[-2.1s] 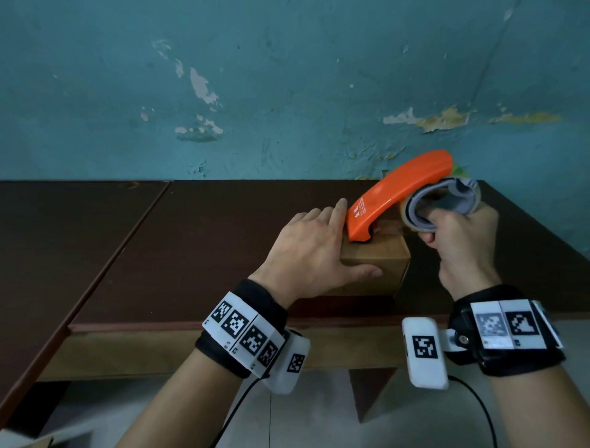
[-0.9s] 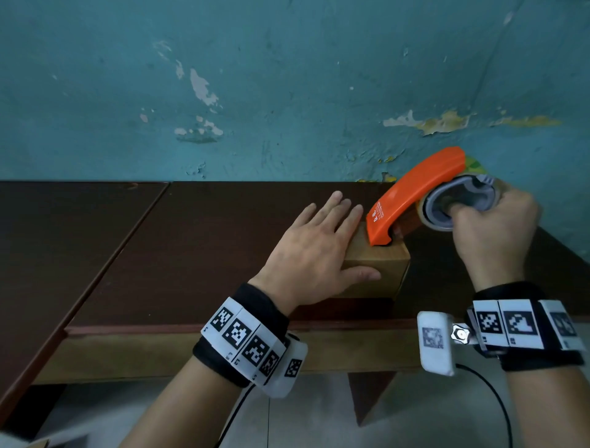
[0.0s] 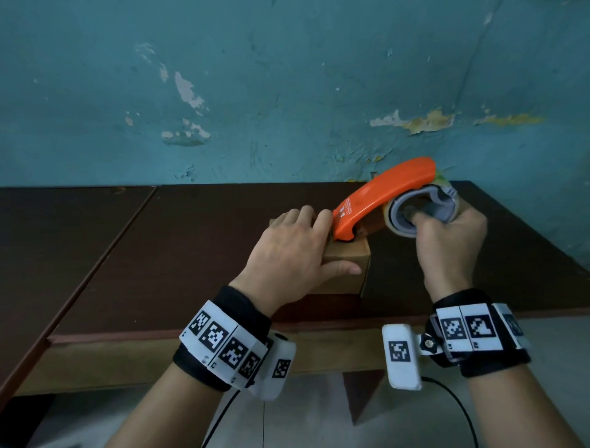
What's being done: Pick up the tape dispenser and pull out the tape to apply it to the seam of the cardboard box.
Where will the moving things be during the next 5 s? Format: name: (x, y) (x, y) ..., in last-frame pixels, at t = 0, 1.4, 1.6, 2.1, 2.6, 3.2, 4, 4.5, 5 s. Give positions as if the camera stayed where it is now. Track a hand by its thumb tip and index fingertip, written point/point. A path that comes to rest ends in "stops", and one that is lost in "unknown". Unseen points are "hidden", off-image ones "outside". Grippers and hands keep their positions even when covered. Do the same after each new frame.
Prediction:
orange tape dispenser: (398, 191) (385, 186) (388, 187) (386, 182) (391, 181) (425, 188) (419, 197) (420, 194) (417, 198)
small brown cardboard box: (321, 257) (313, 255) (313, 256) (312, 255) (311, 256) (310, 256) stops
left hand: (359, 265)/(320, 231) (365, 256)/(326, 195) (364, 256)/(328, 188) (366, 258)/(325, 194) (362, 258)/(319, 203) (362, 257)/(314, 205) (363, 254)/(350, 206) (364, 254)/(362, 207) (370, 257)/(336, 210)
right hand: (411, 211)/(413, 200) (390, 210)/(391, 205) (394, 210)/(395, 206) (404, 206)/(403, 202) (415, 206)/(413, 202) (441, 214)/(447, 207) (437, 216)/(437, 210) (429, 210)/(428, 217) (415, 218)/(414, 218)

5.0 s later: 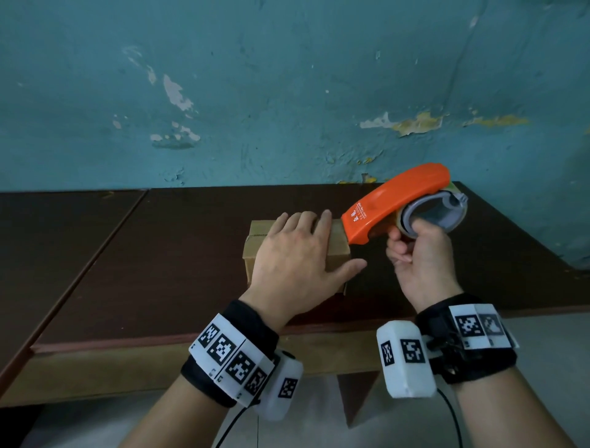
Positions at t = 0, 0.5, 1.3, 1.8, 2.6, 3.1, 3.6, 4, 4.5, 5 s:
orange tape dispenser: (406, 200) (400, 200) (410, 198) (416, 199) (434, 210) (419, 219) (401, 224) (387, 221) (379, 211) (378, 210)
left hand: (360, 258)/(326, 212) (355, 255)/(317, 228) (355, 258)/(319, 225) (354, 258)/(319, 223) (348, 256)/(314, 222) (349, 256)/(314, 222) (353, 260)/(314, 223) (357, 266)/(313, 224) (354, 265)/(312, 225) (351, 267)/(313, 223)
right hand: (405, 219)/(403, 219) (400, 220)/(399, 221) (423, 216)/(417, 215) (435, 212)/(427, 211) (452, 231)/(445, 223) (446, 230)/(443, 230) (430, 231)/(429, 227) (412, 227)/(413, 225) (398, 218)/(412, 184) (350, 204)/(419, 193)

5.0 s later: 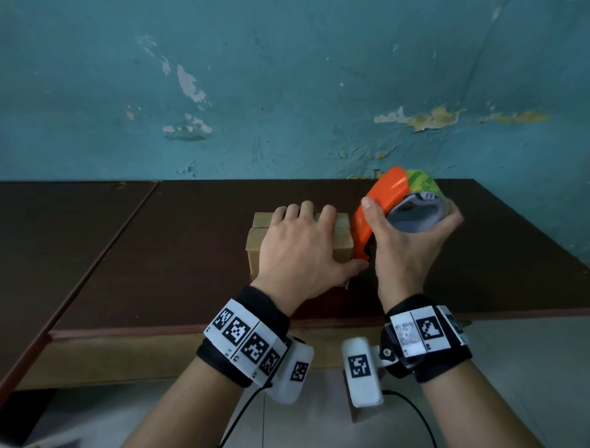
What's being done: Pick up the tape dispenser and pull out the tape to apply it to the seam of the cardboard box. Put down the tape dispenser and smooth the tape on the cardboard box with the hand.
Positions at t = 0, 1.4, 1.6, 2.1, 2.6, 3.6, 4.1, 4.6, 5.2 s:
orange tape dispenser: (395, 205) (442, 202) (434, 221) (453, 230) (441, 228) stops
left hand: (366, 262)/(326, 218) (361, 277)/(329, 212) (361, 276)/(330, 211) (363, 275)/(331, 208) (359, 279)/(331, 209) (355, 279)/(340, 191) (276, 197)/(276, 200) (258, 199)/(283, 213) (265, 203)/(283, 215)
right hand: (367, 198)/(437, 189) (431, 187)/(492, 191) (437, 197)/(469, 213) (458, 217)/(498, 237) (438, 199)/(468, 174) (363, 194)/(337, 198) (329, 213)/(332, 199) (339, 206)/(331, 196) (353, 202)/(330, 200)

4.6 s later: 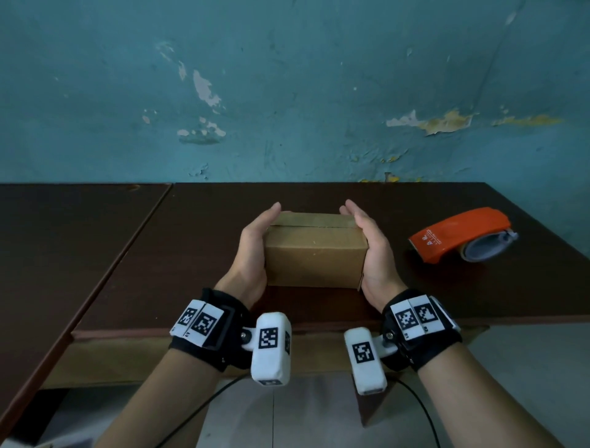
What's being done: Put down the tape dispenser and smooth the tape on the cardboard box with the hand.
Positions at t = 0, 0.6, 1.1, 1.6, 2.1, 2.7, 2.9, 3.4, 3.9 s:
small brown cardboard box: (315, 249) (318, 249) (319, 250) (321, 210) (316, 198) (322, 225) (316, 240) (322, 248) (330, 251)
left hand: (277, 202)/(300, 216) (284, 207)/(299, 218) (314, 228)/(300, 196) (302, 194)/(285, 180) (312, 228)/(279, 196) (268, 212)/(277, 205) (272, 199)/(303, 216) (290, 227)/(295, 227) (296, 229)/(296, 200)
right hand: (357, 210)/(347, 200) (371, 206)/(345, 204) (507, 161)/(459, 152) (439, 191)/(414, 187) (345, 237)/(360, 201) (356, 243)/(361, 203) (352, 247)/(358, 215) (368, 222)/(364, 218) (386, 203)/(358, 200)

